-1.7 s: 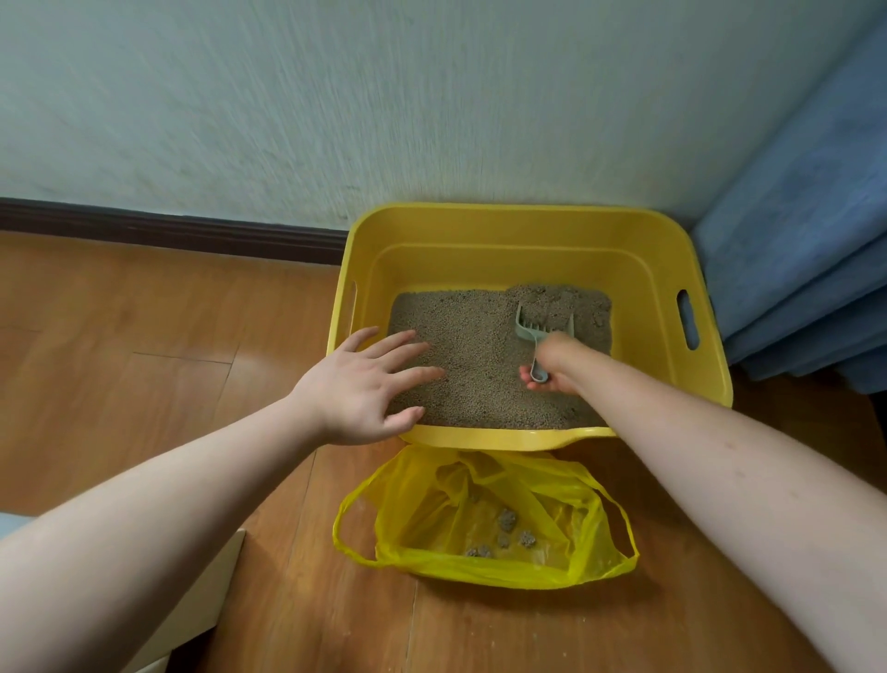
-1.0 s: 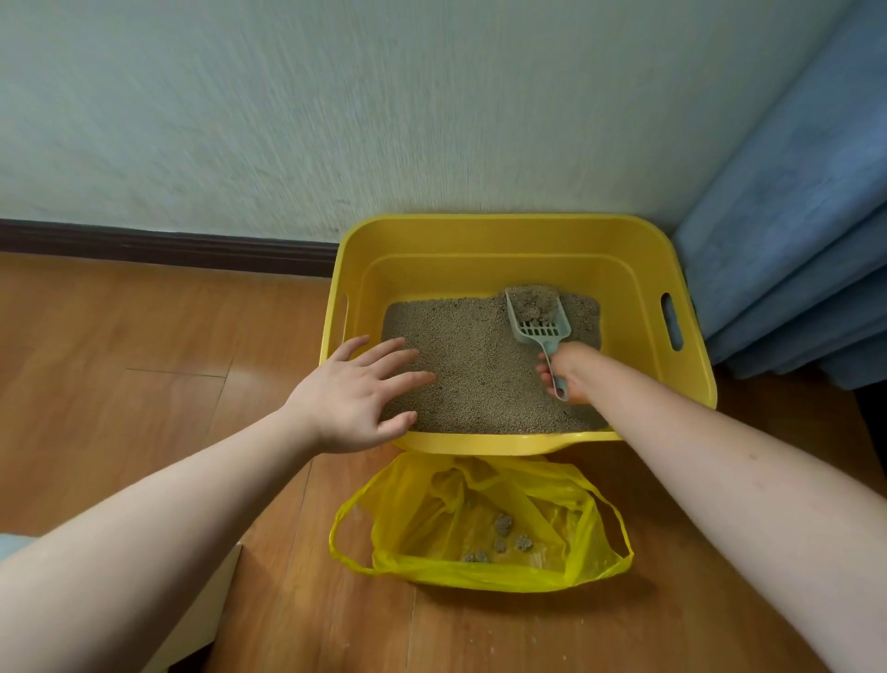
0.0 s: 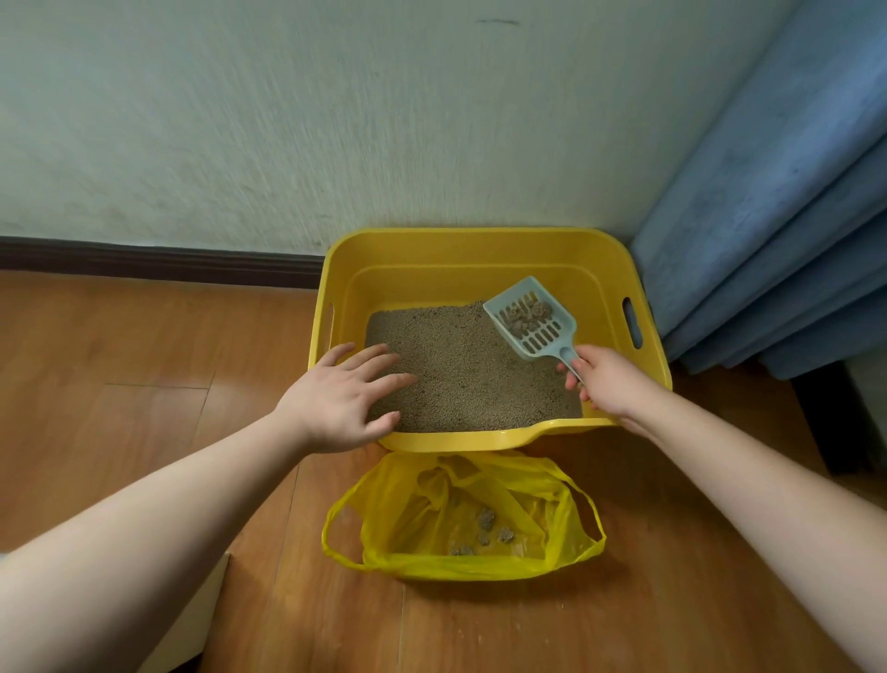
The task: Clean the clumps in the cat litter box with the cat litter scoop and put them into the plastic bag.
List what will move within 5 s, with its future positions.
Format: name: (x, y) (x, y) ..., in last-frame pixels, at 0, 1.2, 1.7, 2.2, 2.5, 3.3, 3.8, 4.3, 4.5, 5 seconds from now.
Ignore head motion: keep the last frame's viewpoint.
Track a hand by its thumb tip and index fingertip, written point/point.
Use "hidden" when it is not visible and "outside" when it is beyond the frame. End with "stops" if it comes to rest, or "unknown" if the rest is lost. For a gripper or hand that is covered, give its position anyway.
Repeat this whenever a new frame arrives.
light blue slotted litter scoop: (542, 332) (493, 507) (483, 451) (572, 379) (557, 399) (544, 341) (547, 334) (550, 329) (548, 331) (550, 323)
left hand: (398, 411)/(409, 375) (397, 413)/(412, 376) (396, 411)/(413, 373) (402, 411)/(417, 372) (408, 385)/(417, 352) (407, 395)/(420, 368) (409, 393)/(426, 366) (408, 395)/(422, 365) (407, 395)/(421, 368) (401, 399)/(419, 369)
right hand: (571, 356)/(556, 370) (554, 506)/(530, 484) (555, 474)/(525, 453) (598, 390)/(581, 369) (583, 395)/(563, 389) (555, 365)/(541, 340) (560, 359)/(541, 334) (561, 366)/(544, 335) (572, 373)/(547, 341) (584, 353)/(551, 333)

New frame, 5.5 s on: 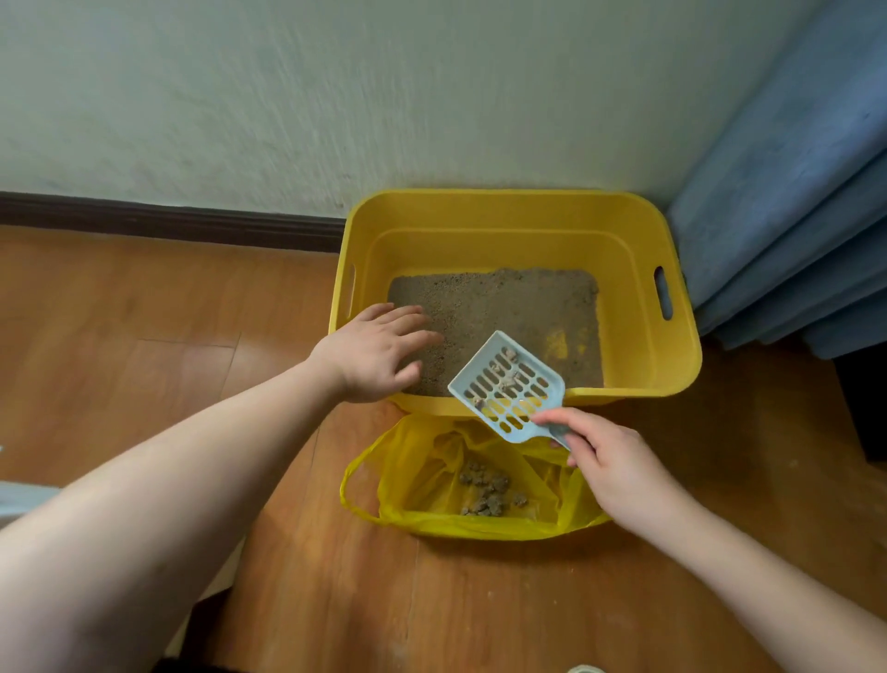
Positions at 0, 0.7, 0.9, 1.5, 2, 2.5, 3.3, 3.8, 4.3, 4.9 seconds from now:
light blue slotted litter scoop: (521, 401) (512, 468) (495, 454) (545, 345) (473, 376) (511, 308) (586, 304) (612, 319) (604, 337) (537, 403)
right hand: (564, 432)/(526, 419) (569, 479)/(563, 492) (562, 479)/(556, 490) (579, 357)/(567, 334) (486, 378)/(482, 383) (505, 327)/(511, 316) (604, 342)/(584, 331) (642, 359)/(619, 358) (649, 383)/(628, 392) (597, 453)/(585, 464)

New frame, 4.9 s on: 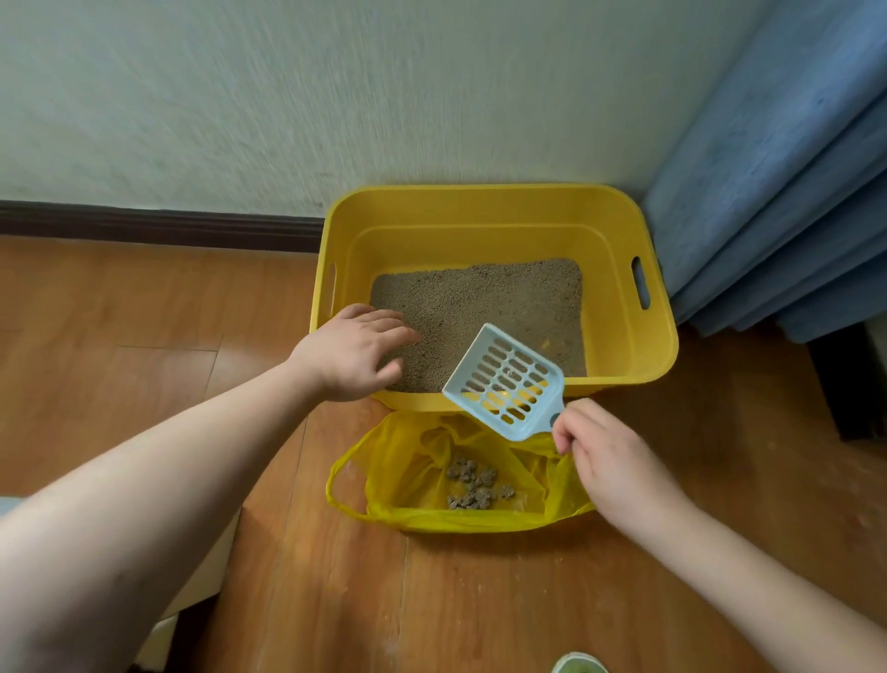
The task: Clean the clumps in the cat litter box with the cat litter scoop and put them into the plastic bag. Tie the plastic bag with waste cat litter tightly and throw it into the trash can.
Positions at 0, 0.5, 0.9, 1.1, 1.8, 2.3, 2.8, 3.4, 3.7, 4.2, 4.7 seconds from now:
light blue slotted litter scoop: (518, 394) (504, 460) (488, 410) (518, 330) (549, 343) (456, 341) stops
yellow plastic bag: (464, 475) (464, 475) (464, 475) (464, 475) (464, 475) (464, 475) (464, 475) (464, 475) (472, 471) (464, 486) (452, 602)
left hand: (399, 359)/(413, 336) (401, 358)/(413, 335) (398, 356)/(411, 335) (400, 355)/(413, 335) (399, 357)/(412, 335) (397, 354)/(391, 353) (397, 354)/(391, 354) (388, 437)/(381, 417) (377, 483)/(353, 435) (374, 531)/(349, 542) (209, 660)/outside
right hand: (578, 440)/(566, 451) (561, 485)/(552, 491) (551, 445)/(536, 452) (565, 360)/(572, 361) (570, 337)/(571, 334) (476, 338)/(473, 336) (479, 315)/(482, 324) (535, 455)/(524, 458) (562, 453)/(588, 431) (534, 531)/(537, 553) (687, 586)/(647, 586)

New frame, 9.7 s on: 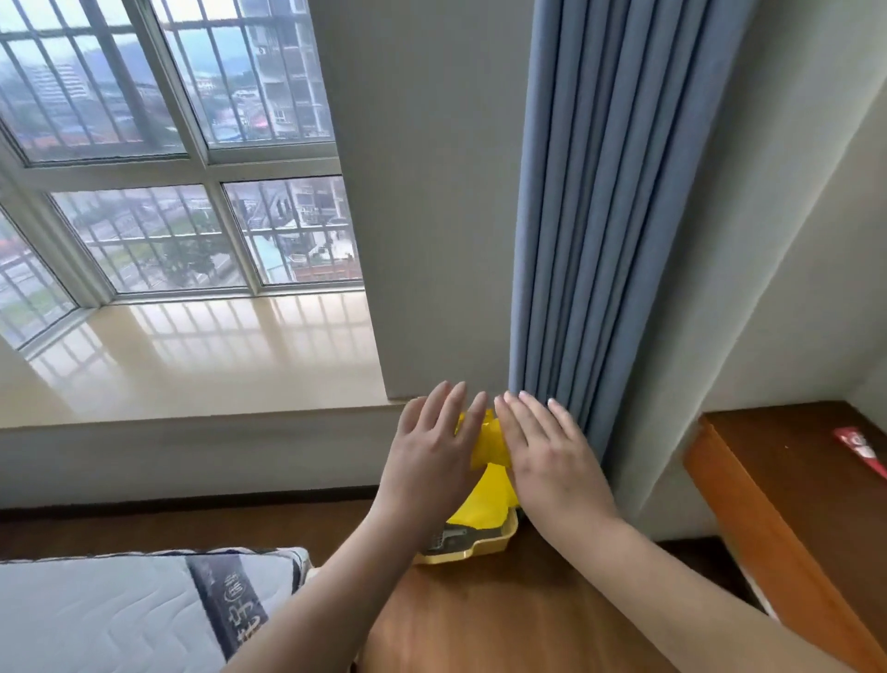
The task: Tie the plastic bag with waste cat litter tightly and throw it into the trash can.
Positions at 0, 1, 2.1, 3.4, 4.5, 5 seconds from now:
yellow plastic bag: (485, 475) outside hidden hidden outside outside

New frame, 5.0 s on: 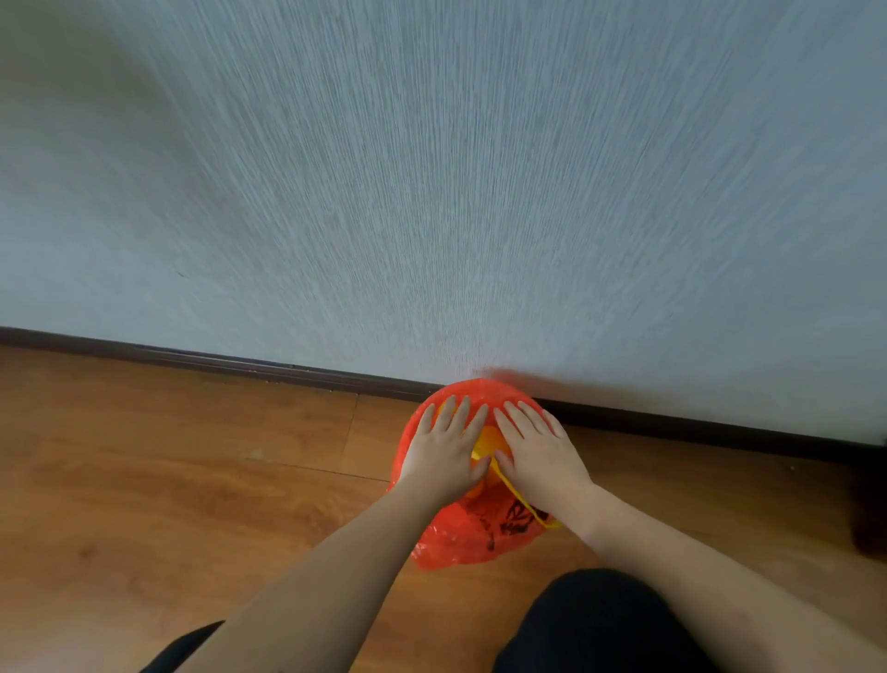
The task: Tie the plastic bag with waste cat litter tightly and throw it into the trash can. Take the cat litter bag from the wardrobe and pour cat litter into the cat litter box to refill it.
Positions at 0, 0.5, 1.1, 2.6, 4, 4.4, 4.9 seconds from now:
left hand: (489, 450)/(482, 403) (485, 431)/(468, 386) unknown

